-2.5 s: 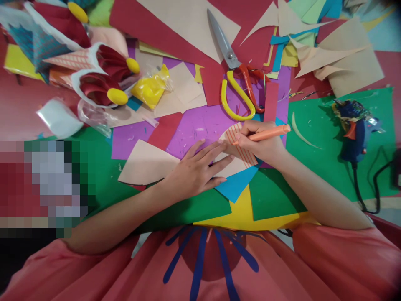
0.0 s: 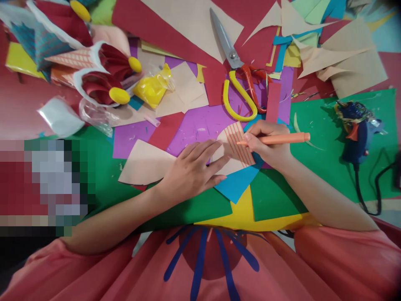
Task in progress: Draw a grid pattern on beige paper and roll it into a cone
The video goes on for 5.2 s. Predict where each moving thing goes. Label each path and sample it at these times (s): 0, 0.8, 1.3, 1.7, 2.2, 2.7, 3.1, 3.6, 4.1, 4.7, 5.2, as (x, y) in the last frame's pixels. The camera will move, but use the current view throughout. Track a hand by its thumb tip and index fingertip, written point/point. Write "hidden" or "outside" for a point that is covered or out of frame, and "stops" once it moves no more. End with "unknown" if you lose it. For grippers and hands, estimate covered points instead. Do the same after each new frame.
orange marker pen: (274, 140) (265, 140) (265, 140) (266, 141) (264, 141) (264, 140) (265, 140) (264, 139) (281, 131) (266, 137) (265, 138)
beige paper with orange stripes: (232, 150) (228, 147) (227, 146) (221, 140) (220, 141) (221, 141) (221, 141) (221, 141) (234, 153) (238, 162) (238, 162)
left hand: (224, 174)/(229, 157) (222, 169)/(227, 153) (223, 169)/(227, 152) (220, 164)/(223, 145) (222, 167)/(225, 149) (222, 167)/(226, 149) (222, 167)/(225, 150) (222, 167)/(225, 149) (224, 179)/(232, 162) (224, 183)/(236, 168) (226, 183)/(235, 167)
right hand: (243, 134)/(254, 145) (234, 140)/(252, 150) (236, 145)/(253, 152) (235, 140)/(247, 149) (234, 142)/(249, 150) (234, 141)/(250, 149) (235, 142)/(251, 149) (235, 144)/(251, 151) (246, 128)/(255, 139) (235, 133)/(249, 143) (235, 134)/(247, 145)

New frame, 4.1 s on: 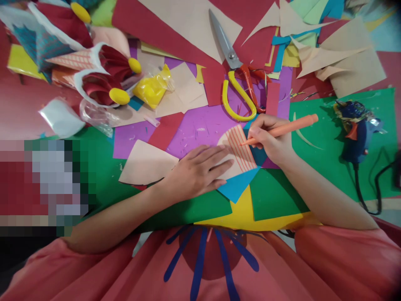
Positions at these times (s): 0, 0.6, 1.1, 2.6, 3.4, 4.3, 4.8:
orange marker pen: (280, 130) (265, 136) (264, 137) (259, 134) (260, 136) (258, 138) (266, 136)
beige paper with orange stripes: (234, 153) (237, 161) (237, 161) (233, 150) (232, 150) (230, 148) (229, 148)
left hand: (224, 178)/(232, 161) (224, 183)/(236, 167) (226, 183)/(235, 166) (220, 169)/(227, 155) (223, 173)/(227, 155) (222, 170)/(227, 151) (221, 169)/(225, 150)
right hand: (245, 127)/(255, 139) (235, 133)/(248, 143) (234, 134)/(246, 144) (238, 130)/(236, 135) (237, 131)/(238, 139) (236, 133)/(236, 141) (244, 129)/(245, 142)

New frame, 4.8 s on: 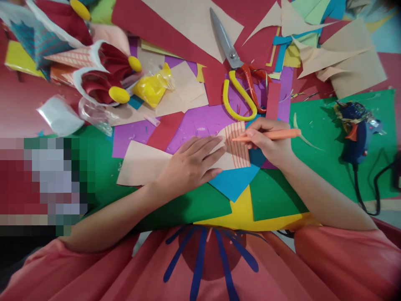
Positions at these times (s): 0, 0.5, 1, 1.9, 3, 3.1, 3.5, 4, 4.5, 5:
orange marker pen: (267, 136) (259, 143) (268, 138) (266, 142) (261, 139) (262, 139) (263, 138) (264, 140) (264, 142) (263, 145)
beige paper with orange stripes: (229, 148) (230, 148) (230, 148) (231, 143) (231, 139) stops
left hand: (221, 169)/(225, 150) (221, 165)/(223, 150) (220, 165)/(222, 150) (221, 166)/(225, 142) (220, 161)/(224, 136) stops
right hand: (245, 129)/(246, 142) (236, 138)/(237, 147) (241, 132)/(243, 144) (242, 139)/(233, 139) (237, 134)/(244, 145) (238, 135)/(244, 145) (240, 135)/(245, 145) (239, 137)/(245, 148) (242, 143)/(251, 155) (241, 147)/(248, 159)

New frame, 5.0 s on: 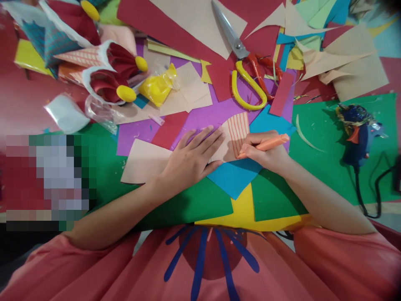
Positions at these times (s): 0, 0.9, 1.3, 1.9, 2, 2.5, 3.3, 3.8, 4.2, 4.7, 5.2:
orange marker pen: (266, 145) (278, 133) (266, 135) (264, 135) (265, 135) (263, 135) (276, 137) (260, 138) (262, 140) (269, 146) (262, 142)
beige paper with orange stripes: (233, 140) (235, 142) (238, 152) (238, 152) (238, 152) (238, 152) (237, 148) (235, 144) stops
left hand: (222, 160)/(225, 136) (224, 166)/(229, 141) (227, 174)/(232, 149) (226, 174)/(231, 150) (227, 174)/(231, 150) (227, 174)/(231, 150) (227, 172)/(229, 146) (225, 168)/(226, 144) (225, 168)/(226, 145) (225, 166)/(226, 141) (224, 166)/(226, 141)
right hand: (243, 147)/(251, 159) (257, 121)/(254, 134) (245, 126)/(245, 137) (242, 128)/(244, 139) (243, 130)/(245, 140) (242, 129)/(244, 139) (254, 126)/(250, 139) (239, 133)/(240, 140) (239, 135)/(241, 144) (247, 136)/(243, 146) (240, 137)/(243, 147)

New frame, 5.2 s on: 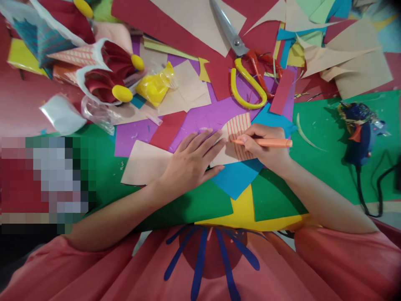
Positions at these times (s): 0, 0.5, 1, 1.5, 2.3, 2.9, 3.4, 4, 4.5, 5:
orange marker pen: (262, 142) (273, 145) (262, 147) (264, 147) (264, 149) (263, 151) (287, 123) (273, 136) (253, 146) (277, 127)
beige paper with orange stripes: (235, 140) (235, 140) (235, 140) (235, 139) (235, 140) (235, 140) (238, 147) (233, 160) (235, 163) (221, 149)
left hand: (224, 166)/(225, 141) (223, 165)/(226, 141) (224, 166)/(226, 139) (224, 166)/(226, 140) (224, 166)/(225, 140) (224, 167)/(225, 140) (225, 170)/(230, 146) (207, 148)/(219, 134) (216, 160)/(227, 145) (198, 142)/(210, 139)
right hand: (240, 137)/(243, 147) (248, 136)/(246, 147) (235, 141)/(240, 151) (239, 143)/(248, 155) (239, 146)/(252, 157) (239, 150)/(249, 162) (266, 115)/(262, 102) (253, 128)/(243, 121) (233, 151)/(229, 144) (247, 130)/(256, 120)

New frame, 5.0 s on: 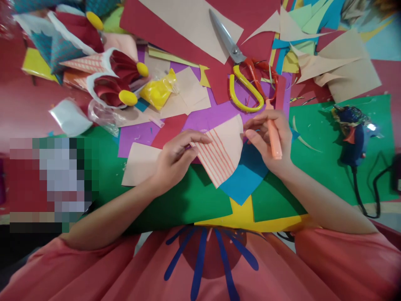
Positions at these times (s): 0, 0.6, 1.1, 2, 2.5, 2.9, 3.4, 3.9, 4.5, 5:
orange marker pen: (273, 129) (259, 140) (257, 139) (262, 141) (257, 141) (257, 142) (259, 145) (260, 148) (261, 150) (265, 136)
beige paper with orange stripes: (220, 150) (225, 159) (224, 159) (225, 159) (224, 152) (224, 151) (224, 151) (224, 152) (224, 151) (224, 156)
left hand: (198, 143)/(210, 141) (213, 155)/(222, 148) (214, 156)/(223, 147) (214, 155)/(223, 147) (214, 152)/(220, 139) (213, 152)/(220, 139) (213, 152)/(219, 139) (213, 152)/(219, 139) (213, 153)/(218, 139) (212, 154)/(223, 143)
right hand: (245, 132)/(254, 122) (239, 134)/(239, 141) (239, 133)/(239, 141) (239, 137)/(244, 148) (238, 136)/(235, 142) (237, 138)/(239, 146) (239, 141)/(241, 150) (236, 147)/(244, 157) (237, 150)/(247, 161) (248, 128)/(238, 128)

